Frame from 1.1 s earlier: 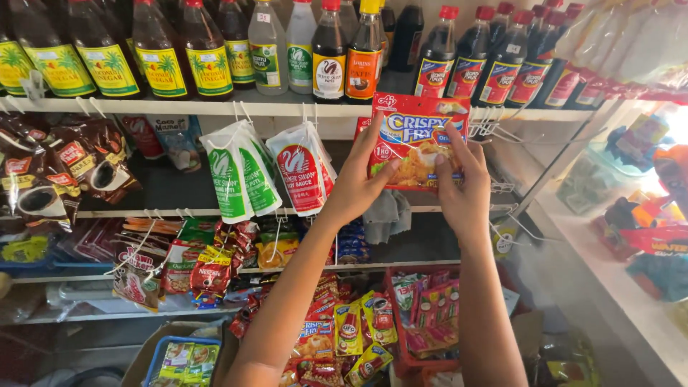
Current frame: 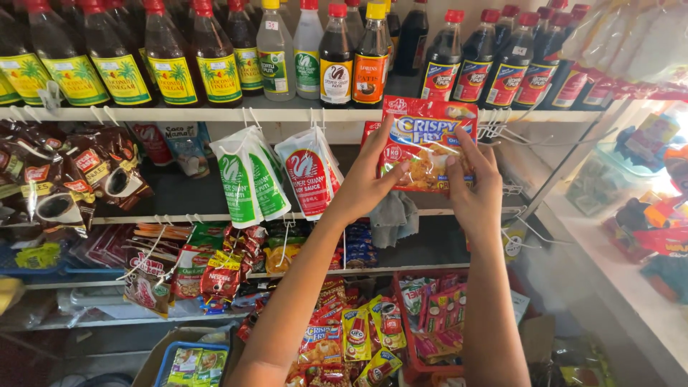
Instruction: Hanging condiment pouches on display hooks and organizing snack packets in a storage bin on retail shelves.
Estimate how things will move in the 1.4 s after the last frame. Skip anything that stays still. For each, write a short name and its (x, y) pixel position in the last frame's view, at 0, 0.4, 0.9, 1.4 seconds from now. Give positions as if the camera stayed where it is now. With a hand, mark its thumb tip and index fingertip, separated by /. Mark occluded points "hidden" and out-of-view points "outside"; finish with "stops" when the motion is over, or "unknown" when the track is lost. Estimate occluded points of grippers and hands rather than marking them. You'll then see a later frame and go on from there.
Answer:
red Crispy Fry packet: (428, 144) (408, 146) (399, 150) (398, 149)
left hand: (410, 165)/(390, 114) (397, 164)/(386, 119) (384, 167)/(373, 128) (377, 186)/(368, 149)
right hand: (451, 158)/(460, 128) (432, 159)/(437, 132) (417, 163)/(420, 138) (405, 196)/(414, 163)

